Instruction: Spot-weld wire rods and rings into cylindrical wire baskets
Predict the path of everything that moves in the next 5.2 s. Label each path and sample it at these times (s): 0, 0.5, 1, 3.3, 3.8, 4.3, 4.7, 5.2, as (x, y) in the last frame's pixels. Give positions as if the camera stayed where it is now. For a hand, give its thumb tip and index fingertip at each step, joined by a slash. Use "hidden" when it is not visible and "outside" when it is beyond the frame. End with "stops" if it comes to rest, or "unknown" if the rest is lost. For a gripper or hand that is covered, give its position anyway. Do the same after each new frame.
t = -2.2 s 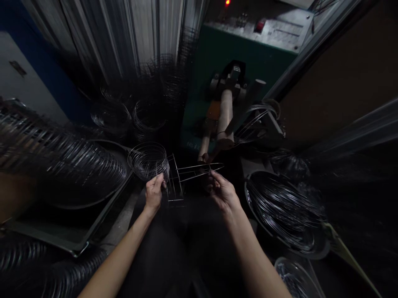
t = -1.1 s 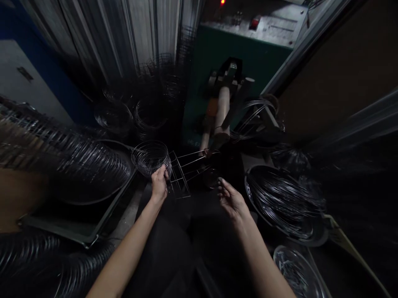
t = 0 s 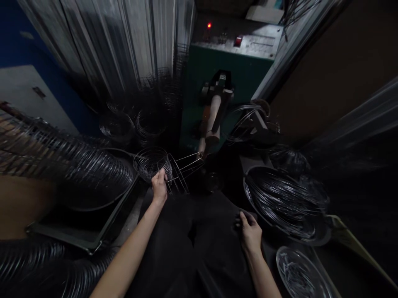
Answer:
round wire basket frame: hidden hidden hidden hidden hidden (201, 215) (209, 217) (214, 219)
right hand: (239, 211)/(241, 212) (238, 212)/(236, 211) (239, 215)/(238, 213) (225, 242)/(223, 232) (319, 241)/(313, 238) unknown

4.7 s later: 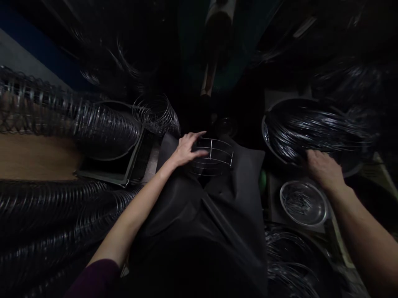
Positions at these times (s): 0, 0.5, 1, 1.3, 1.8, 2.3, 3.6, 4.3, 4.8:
round wire basket frame: (211, 156) (214, 156) (207, 160) (207, 161) (203, 139) (201, 109) (199, 106) (207, 107) (206, 108)
U-shaped wire handle: hidden (354, 116) (222, 88) (230, 104) (219, 103) (218, 89) hidden (215, 96) (212, 94)
left hand: (208, 150)/(205, 133) (228, 173)/(229, 141) (227, 84)/(235, 93) (212, 147)/(208, 121) (195, 141)/(199, 123) (193, 116)/(196, 96) (193, 107)/(196, 88) (197, 106)/(194, 85) (194, 111)/(193, 91)
right hand: (302, 159)/(303, 158) (353, 128)/(353, 133) (213, 144)/(211, 139) (221, 110)/(220, 117) (209, 93)/(211, 101) (209, 56)/(215, 69) unknown

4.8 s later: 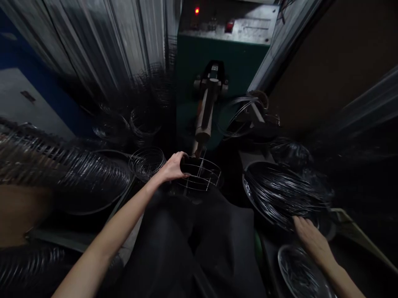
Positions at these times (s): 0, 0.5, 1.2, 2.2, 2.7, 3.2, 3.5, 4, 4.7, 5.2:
round wire basket frame: (199, 174) (200, 175) (198, 174) (198, 174) (196, 174) (197, 174) (195, 173) (192, 170) (194, 171) (199, 214)
U-shaped wire handle: (203, 159) (200, 159) (199, 163) (199, 163) (199, 162) (202, 160) hidden hidden hidden (214, 159)
U-shaped wire handle: hidden hidden hidden (254, 176) (236, 150) (213, 151) (207, 151) (202, 153) (203, 157) (224, 165)
left hand: (189, 174)/(189, 159) (189, 175)/(189, 159) (200, 207)/(202, 197) (263, 188)/(270, 195) (184, 184)/(181, 153) (182, 178)/(182, 163) (183, 175)/(182, 160) (181, 172)/(180, 157) (182, 173)/(181, 157) (185, 236)/(198, 215)
right hand: (303, 229)/(289, 225) (290, 223)/(289, 224) (298, 229)/(295, 226) (260, 206)/(253, 201) (230, 164)/(228, 163) (208, 143)/(209, 146) (204, 142)/(206, 145) (201, 140)/(204, 144) (202, 137)/(205, 140) (221, 181)/(224, 179)

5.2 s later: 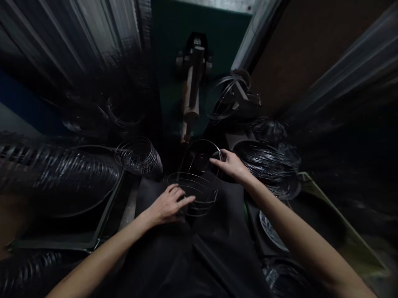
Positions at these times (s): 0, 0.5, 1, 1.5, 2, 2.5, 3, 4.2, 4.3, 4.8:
round wire basket frame: (193, 194) (203, 220) (197, 217) (197, 214) (193, 215) (193, 215) (193, 216) (195, 188) (193, 179) (190, 160)
U-shaped wire handle: (203, 142) (189, 156) (183, 170) (186, 165) (191, 172) (213, 174) (207, 177) (202, 152) (200, 147) (197, 139)
U-shaped wire handle: (213, 145) (197, 156) (186, 170) (189, 165) (198, 169) (214, 170) (216, 173) (203, 148) (202, 142) (199, 131)
left hand: (183, 214)/(194, 194) (191, 189)/(191, 181) (195, 175)/(192, 178) (199, 168)/(197, 161) (177, 159)/(185, 158) (201, 162)/(200, 162) (199, 161)/(202, 158) (188, 188)/(185, 174) (187, 179)/(185, 165) (184, 160)/(177, 147)
right hand: (212, 160)/(214, 158) (201, 161)/(195, 157) (181, 161)/(177, 158) (195, 164)/(191, 154) (194, 203)/(196, 208) (206, 201)/(205, 211) (214, 194)/(201, 196) (194, 160)/(200, 160) (193, 151)/(199, 153) (189, 134)/(195, 136)

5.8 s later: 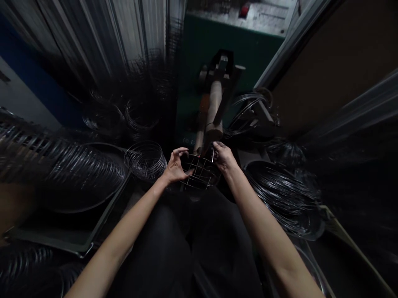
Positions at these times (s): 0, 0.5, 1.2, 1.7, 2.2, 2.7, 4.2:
round wire basket frame: (200, 171) (193, 171) (194, 169) (198, 170) (186, 187) (199, 195) (203, 253)
U-shaped wire handle: (208, 154) hidden hidden hidden (203, 165) (211, 168) (202, 155)
U-shaped wire handle: (213, 154) hidden hidden hidden (206, 167) (213, 170) (204, 157)
left hand: (192, 169)/(185, 149) (187, 167)/(177, 148) (187, 164)/(176, 146) (188, 173)/(181, 145) (200, 167)/(199, 171) (202, 167)/(198, 176) (191, 157)/(194, 154)
right hand: (209, 138)/(213, 143) (201, 138)/(209, 143) (200, 137)/(205, 138) (207, 135)/(212, 136) (192, 187)/(189, 187) (229, 169)/(222, 162) (214, 163)/(207, 157)

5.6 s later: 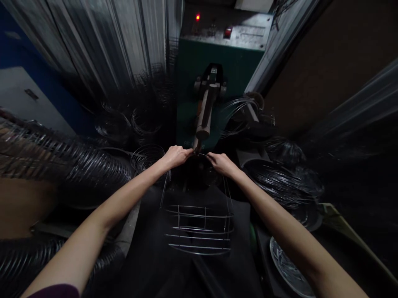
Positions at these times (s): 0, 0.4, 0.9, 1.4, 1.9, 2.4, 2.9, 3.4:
round wire basket frame: (199, 229) (200, 230) (195, 222) (193, 210) (186, 189) (181, 176) (177, 173) (173, 169)
U-shaped wire handle: (200, 154) (198, 153) (198, 154) (215, 155) (222, 152) (206, 165) (200, 161) (196, 160)
U-shaped wire handle: (202, 155) (200, 154) (200, 155) (217, 156) (223, 154) (208, 171) (201, 168) (197, 168)
short metal rod: hidden hidden hidden hidden hidden hidden (208, 171) (199, 163)
left hand: (192, 154)/(191, 153) (192, 154)/(187, 154) (190, 155)/(184, 158) (168, 199)/(172, 203) (170, 180)/(168, 188) (168, 171)/(170, 180) (162, 168)/(167, 173) (159, 165)/(165, 169)
right hand: (206, 157)/(205, 160) (204, 156)/(204, 160) (208, 162)/(211, 167) (238, 171)/(232, 170) (304, 255)/(306, 254) (307, 257)/(303, 253) (208, 171)/(209, 174) (199, 163)/(202, 166)

